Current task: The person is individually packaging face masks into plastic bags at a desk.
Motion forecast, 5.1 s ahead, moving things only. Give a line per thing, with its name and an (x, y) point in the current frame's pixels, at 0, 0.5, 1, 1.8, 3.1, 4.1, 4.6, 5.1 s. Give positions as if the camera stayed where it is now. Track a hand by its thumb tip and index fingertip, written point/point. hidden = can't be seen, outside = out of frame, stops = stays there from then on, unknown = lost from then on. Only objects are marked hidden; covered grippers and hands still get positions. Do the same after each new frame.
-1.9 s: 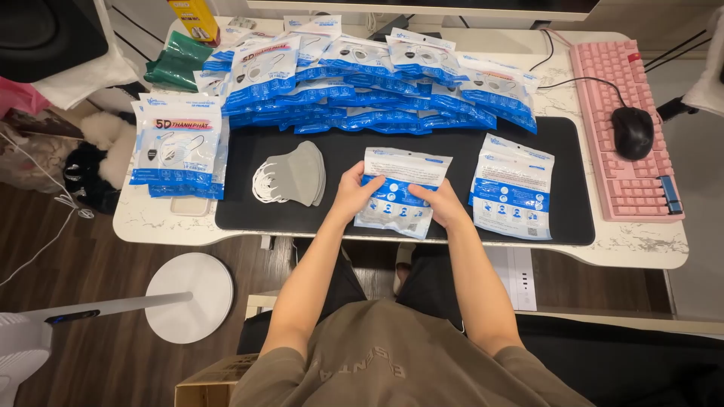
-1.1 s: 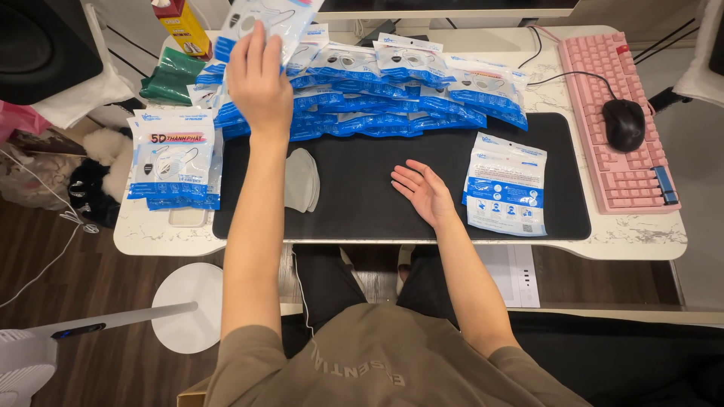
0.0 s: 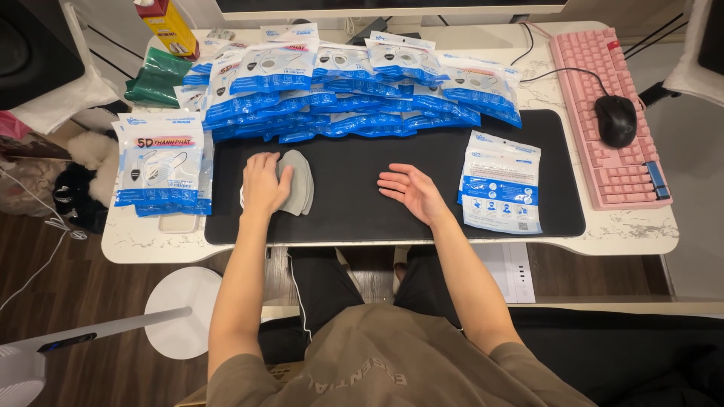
grey folded face mask: (295, 181) (295, 181) (291, 180) (382, 192) stops
left hand: (290, 167)/(279, 156) (292, 167)/(276, 156) (288, 168)/(279, 159) (387, 170)/(383, 157) (291, 164)/(284, 159) (282, 166)/(278, 157) stops
right hand: (412, 171)/(391, 165) (403, 176)/(386, 169) (430, 171)/(403, 166) (398, 172)/(381, 171) (381, 187)/(376, 169) (388, 180)/(378, 169) stops

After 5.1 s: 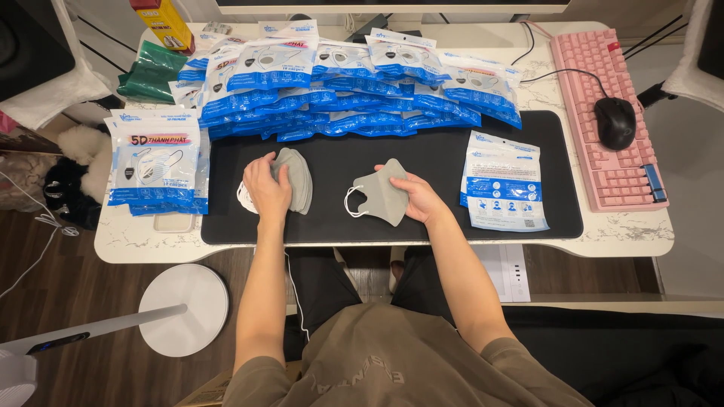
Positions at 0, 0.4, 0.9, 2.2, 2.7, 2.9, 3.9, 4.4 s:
grey folded face mask: (384, 192) (384, 191) (398, 192) hidden hidden hidden hidden hidden
grey folded face mask: (294, 179) (296, 175) (372, 188) (388, 192) stops
left hand: (283, 166)/(275, 158) (281, 156)/(281, 153) (365, 168)/(365, 161) (383, 171)/(382, 170) (385, 173)/(382, 171) (375, 167)/(371, 166) (282, 165)/(286, 161) (279, 167)/(284, 162)

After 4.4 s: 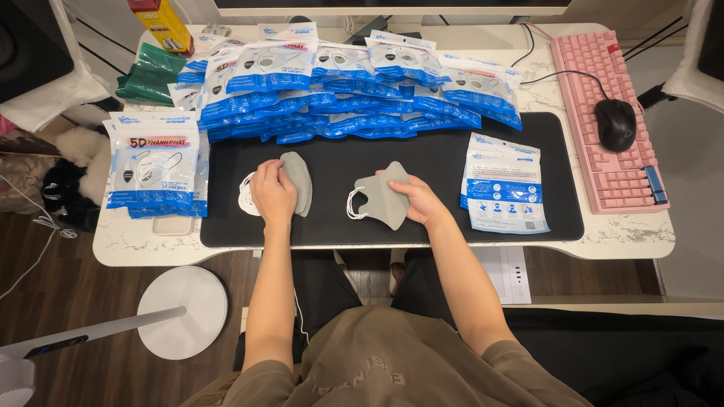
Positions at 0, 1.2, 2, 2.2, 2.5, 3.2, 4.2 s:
grey folded face mask: (294, 182) (293, 182) (297, 183) (307, 183) (354, 187) (397, 196) (397, 195)
left hand: (278, 170)/(284, 165) (278, 165)/(279, 167) (279, 165)/(280, 167) (290, 162)/(291, 165) (341, 170)/(340, 166) (383, 171)/(382, 174) (387, 173)/(383, 174)
right hand: (388, 182)/(379, 175) (387, 182)/(379, 174) (388, 181)/(379, 174) (388, 182)/(379, 174) (389, 183)/(380, 176) (406, 162)/(384, 169) (390, 182)/(381, 176)

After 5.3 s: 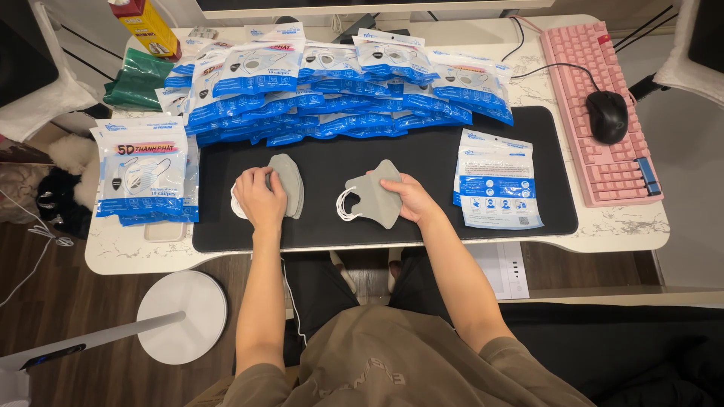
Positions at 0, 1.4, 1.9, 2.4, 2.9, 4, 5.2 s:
grey folded face mask: (287, 184) (282, 182) (280, 184) (345, 182) (382, 193) (385, 195) (373, 195)
left hand: (272, 173)/(271, 174) (273, 174)/(271, 172) (267, 170)/(264, 171) (336, 162)/(333, 159) (377, 172)/(376, 169) (383, 176)/(376, 171) (277, 172)/(272, 170)

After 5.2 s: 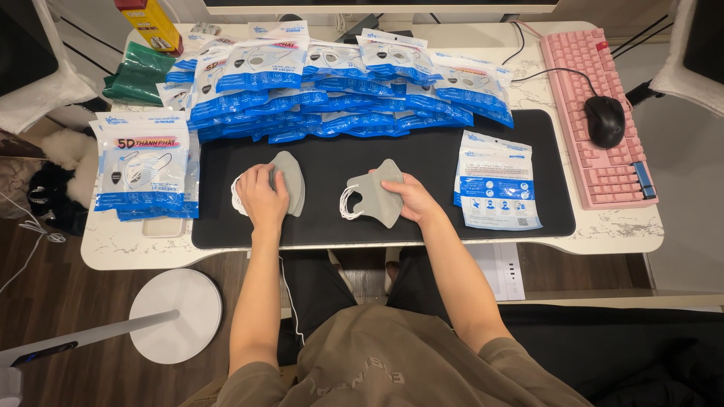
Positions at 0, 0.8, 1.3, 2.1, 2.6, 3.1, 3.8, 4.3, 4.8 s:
grey folded face mask: (288, 182) (288, 182) (286, 181) (311, 174) (379, 188) (390, 190) (389, 191) (385, 192) (382, 191)
left hand: (278, 170)/(273, 168) (280, 173)/(269, 163) (272, 171)/(270, 175) (289, 162)/(290, 162) (367, 170)/(369, 169) (376, 171)/(375, 172) (378, 174)/(375, 171) (360, 171)/(350, 168) (279, 167)/(277, 169)
right hand: (379, 182)/(372, 174) (378, 182)/(372, 173) (378, 182)/(372, 174) (380, 182)/(373, 173) (388, 172)/(376, 172) (396, 160)/(379, 167) (381, 182)/(375, 175) stops

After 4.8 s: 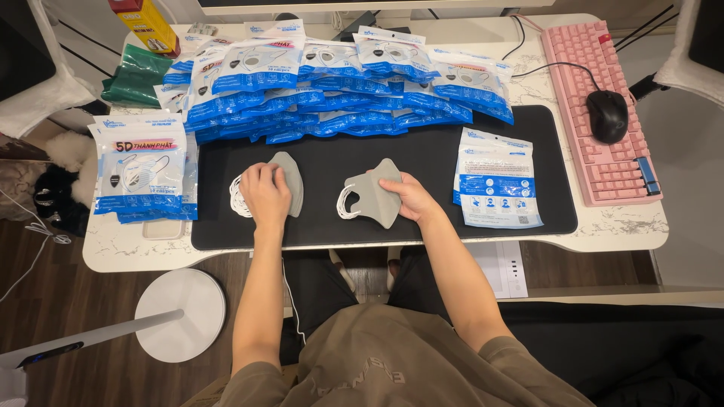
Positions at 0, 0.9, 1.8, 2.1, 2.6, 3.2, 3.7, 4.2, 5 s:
grey folded face mask: (287, 183) (287, 183) (283, 182) (281, 183) (313, 181) (383, 193) (386, 192) (386, 193) (380, 192)
left hand: (277, 168)/(275, 170) (271, 174)/(264, 161) (271, 172)/(268, 176) (265, 171)/(263, 174) (302, 162)/(303, 160) (375, 172)/(375, 171) (379, 172)/(374, 170) (380, 173)/(375, 171) (329, 165)/(323, 167)
right hand: (376, 179)/(370, 174) (376, 179)/(370, 174) (376, 179)/(370, 174) (377, 180)/(370, 173) (379, 179)/(371, 172) (387, 182)/(379, 175) (390, 167)/(377, 168) (381, 183)/(375, 175) (376, 183)/(371, 173)

